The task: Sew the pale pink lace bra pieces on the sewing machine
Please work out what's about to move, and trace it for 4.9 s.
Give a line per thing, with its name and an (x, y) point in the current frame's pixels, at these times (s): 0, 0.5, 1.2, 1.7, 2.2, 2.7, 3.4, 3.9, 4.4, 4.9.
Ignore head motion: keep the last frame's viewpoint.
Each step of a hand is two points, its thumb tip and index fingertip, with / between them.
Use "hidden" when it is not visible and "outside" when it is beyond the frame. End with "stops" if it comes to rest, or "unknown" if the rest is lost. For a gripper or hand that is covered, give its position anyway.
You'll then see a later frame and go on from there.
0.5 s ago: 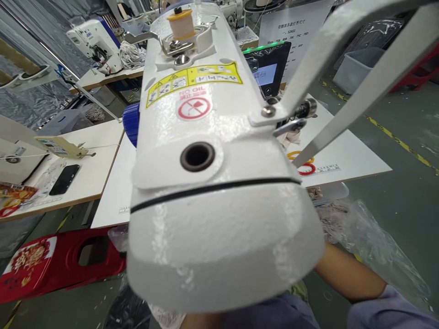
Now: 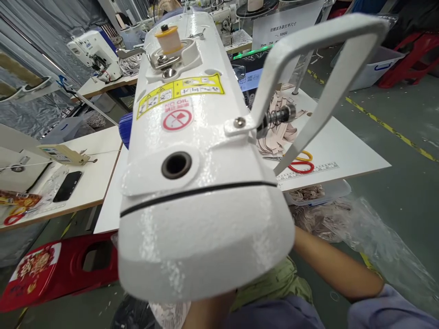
red and yellow scissors: (299, 163) (299, 163) (299, 163) (299, 163) (299, 163) (299, 163) (283, 293) (278, 293) (251, 293) (290, 260)
pale pink lace bra: hidden (263, 241) (273, 274) (241, 254) (235, 253) (247, 246) (238, 253) (236, 258) (227, 254) (231, 255)
left hand: (235, 250)/(227, 221) (233, 250)/(213, 224) (255, 319)/(268, 297) (238, 252)/(238, 269) (236, 260)/(237, 278) (239, 251)/(231, 267) (228, 254)/(228, 264) (227, 261)/(228, 275) (223, 256)/(224, 270) (215, 253)/(217, 267)

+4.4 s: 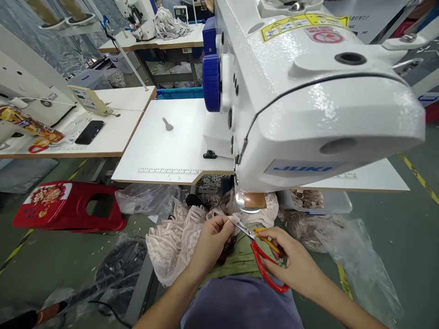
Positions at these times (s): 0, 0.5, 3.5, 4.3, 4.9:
red and yellow scissors: (263, 249) (300, 236) (335, 164) stops
pale pink lace bra: (240, 219) (244, 220) (249, 210) (245, 208) (260, 220)
left hand: (238, 219)/(233, 232) (232, 214)/(228, 228) (245, 222)/(247, 196) (255, 220)/(256, 195) (272, 253)/(265, 223)
right hand: (266, 254)/(256, 237) (298, 229)/(290, 218) (264, 171)/(258, 169) (269, 187)/(262, 188) (269, 216)/(266, 219)

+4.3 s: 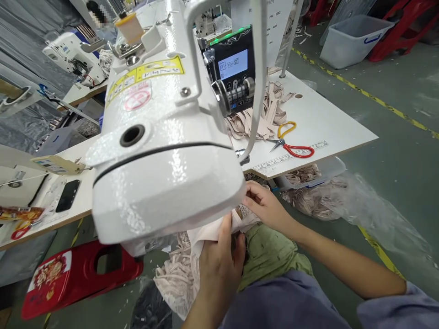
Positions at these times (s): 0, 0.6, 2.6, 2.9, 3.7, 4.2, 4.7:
pale pink lace bra: (218, 230) (238, 236) (303, 206) (259, 207) (259, 207) (259, 207) hidden
pale pink lace bra: hidden hidden hidden hidden (254, 303) (291, 252) (284, 245)
pale pink bra strap: hidden hidden hidden hidden hidden (260, 131) (273, 159)
left hand: (238, 233)/(228, 210) (266, 260)/(244, 236) (208, 224)/(212, 212) (218, 242)/(219, 233) (243, 258)/(243, 259) (275, 234)/(271, 248) (260, 237)/(263, 227)
right hand: (239, 195)/(236, 198) (247, 226)/(248, 228) unknown

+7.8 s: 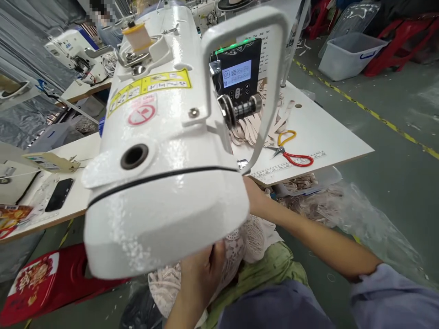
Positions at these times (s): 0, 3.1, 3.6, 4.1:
pale pink lace bra: (235, 247) (230, 260) (231, 249) (274, 267)
left hand: (219, 239)/(226, 234) (209, 238)/(210, 253) (215, 241)/(217, 254) (246, 277)/(246, 291)

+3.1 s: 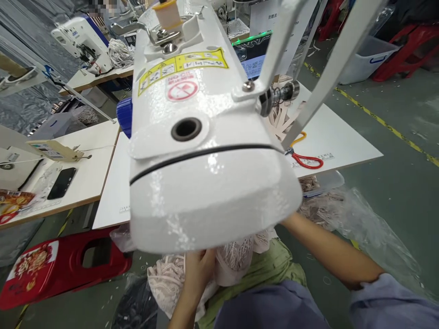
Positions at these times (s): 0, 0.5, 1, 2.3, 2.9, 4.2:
pale pink lace bra: (235, 256) (236, 245) (277, 265) (246, 264) (249, 268) (253, 262)
left hand: (213, 233)/(214, 248) (220, 237)/(222, 250) (249, 274)/(248, 287) (229, 254)/(239, 251) (230, 260)/(235, 266) (237, 258)/(244, 256)

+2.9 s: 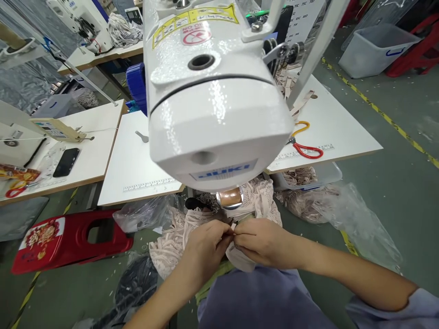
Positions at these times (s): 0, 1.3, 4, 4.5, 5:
pale pink lace bra: (244, 239) (247, 232) hidden hidden (239, 216)
left hand: (226, 232)/(230, 238) (233, 228)/(240, 226) (225, 212)/(226, 208) (222, 212)/(227, 199) (216, 209)/(213, 211)
right hand: (237, 243)/(240, 249) (240, 217)/(246, 227) unknown

